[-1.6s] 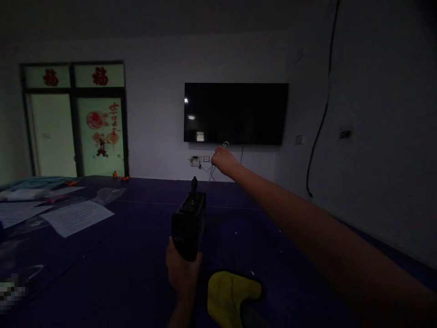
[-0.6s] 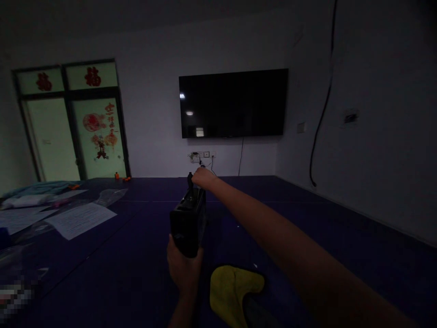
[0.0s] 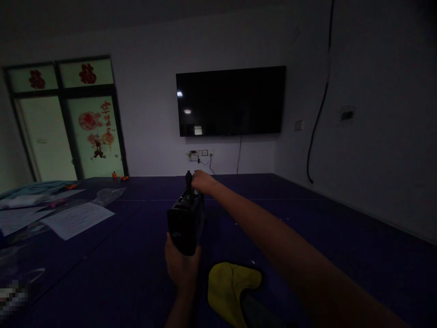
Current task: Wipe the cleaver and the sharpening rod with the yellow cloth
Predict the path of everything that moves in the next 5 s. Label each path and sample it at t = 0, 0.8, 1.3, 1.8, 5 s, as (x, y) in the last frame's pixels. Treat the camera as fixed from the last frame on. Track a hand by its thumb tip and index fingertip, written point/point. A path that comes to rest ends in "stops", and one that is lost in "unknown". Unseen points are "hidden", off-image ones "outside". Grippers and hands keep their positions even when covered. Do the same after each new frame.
black knife block: (186, 221) (187, 221) (186, 221) (188, 220) (202, 225)
silver-handled cleaver: (198, 172) (198, 184) stops
black-handled sharpening rod: (188, 182) (189, 179) (192, 170) (213, 136) (242, 276)
right hand: (196, 186)/(195, 189) (183, 170)/(183, 165) (185, 148)/(186, 146) (227, 94)/(227, 95) (280, 304)/(266, 283)

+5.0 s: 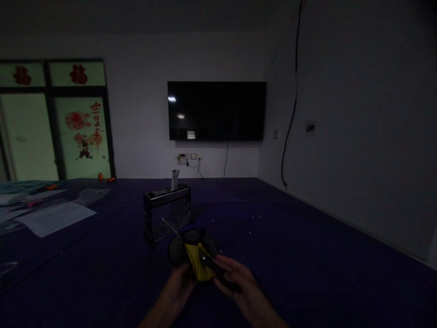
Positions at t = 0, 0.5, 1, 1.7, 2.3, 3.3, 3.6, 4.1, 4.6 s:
black-handled sharpening rod: (200, 255) (194, 254) (194, 257) (204, 265) (204, 266) (192, 255) (196, 257) (194, 256) (200, 263)
yellow and grey cloth: hidden (203, 263) (198, 258) (179, 248) (167, 245) (200, 260) (204, 262) (202, 262) (190, 253)
right hand: (225, 273)/(220, 260) (213, 286)/(211, 279) (211, 281)/(212, 281) (217, 279)/(223, 282) (220, 281)/(225, 282) (212, 280)/(213, 283) (211, 268)/(210, 299) (209, 279)/(209, 290) (215, 279)/(219, 279)

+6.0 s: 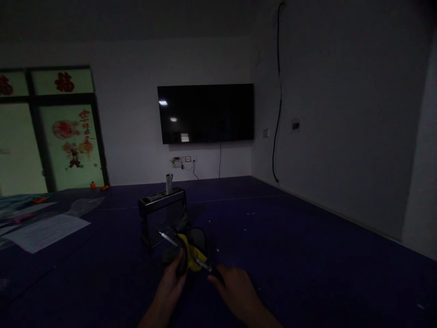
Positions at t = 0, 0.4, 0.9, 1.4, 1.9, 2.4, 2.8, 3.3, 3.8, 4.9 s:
black-handled sharpening rod: (199, 261) (189, 253) (190, 255) (191, 252) (208, 243) (220, 233) (224, 231) (232, 224) (211, 181) (171, 164)
yellow and grey cloth: hidden (197, 256) (197, 258) (197, 259) (197, 271) (203, 280) (202, 283) (197, 270) stops
right hand: (212, 277)/(216, 279) (212, 276)/(215, 278) (219, 279)/(216, 280) (219, 277)/(217, 279) (221, 262)/(223, 267) (228, 253)/(227, 255) (231, 251)/(230, 248) (241, 246)/(241, 239) (223, 185)/(232, 183) (167, 144)/(172, 140)

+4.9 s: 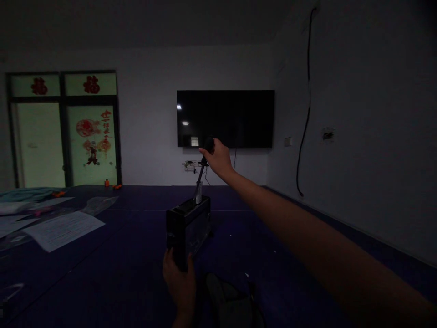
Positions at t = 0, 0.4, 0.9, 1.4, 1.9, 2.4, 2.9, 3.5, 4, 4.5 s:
black-handled sharpening rod: (202, 170) (201, 174) (199, 174) (198, 174) (191, 184) (189, 185) (191, 186) (192, 192) stops
left hand: (189, 254)/(175, 248) (191, 255)/(176, 246) (189, 256)/(177, 245) (188, 256)/(176, 246) (187, 256)/(176, 246) (187, 257)/(177, 246) (187, 257)/(177, 246) (190, 250)/(163, 244) unknown
right hand: (200, 149)/(205, 144) (198, 150)/(203, 148) (196, 151)/(201, 150) (195, 152)/(200, 150) (185, 171)/(189, 165) (186, 188)/(190, 184) (186, 191)/(191, 183) (234, 280)/(228, 275) (248, 284)/(240, 274) (253, 283)/(243, 272)

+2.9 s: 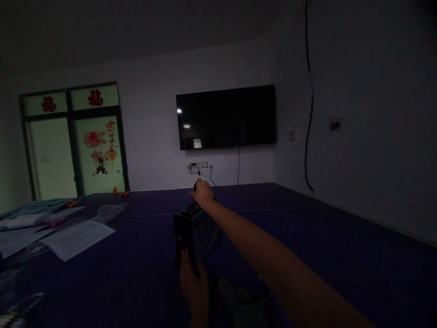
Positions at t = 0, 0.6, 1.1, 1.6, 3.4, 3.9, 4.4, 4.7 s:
black knife block: (195, 233) (198, 230) (199, 231) (199, 232) outside outside (408, 228) (416, 239)
silver-handled cleaver: hidden (212, 192) (214, 193) (215, 195) (397, 192) (406, 196) hidden hidden
black-handled sharpening rod: (196, 189) (199, 194) (200, 194) (201, 194) (404, 192) (431, 195) (382, 182) (384, 182)
left hand: (196, 262)/(186, 250) (199, 253)/(172, 249) unknown
right hand: (191, 195)/(196, 186) (246, 284)/(240, 279) (262, 288)/(253, 277) (266, 287)/(255, 275) (317, 245)/(383, 234) (336, 237)/(412, 238) (352, 232)/(411, 217) (375, 229)/(429, 212)

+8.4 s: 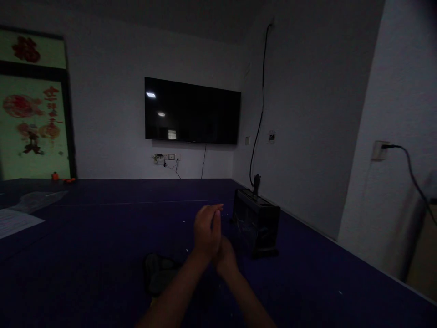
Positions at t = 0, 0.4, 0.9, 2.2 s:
yellow and grey cloth: (160, 275) (164, 279) (246, 246) (287, 294)
left hand: (216, 214)/(222, 209) (142, 251)/(147, 246) (152, 254)/(156, 252) (156, 253)/(152, 265)
right hand: (197, 249)/(195, 239) (176, 279)/(175, 272) (258, 229)/(257, 230) (231, 234)/(236, 244)

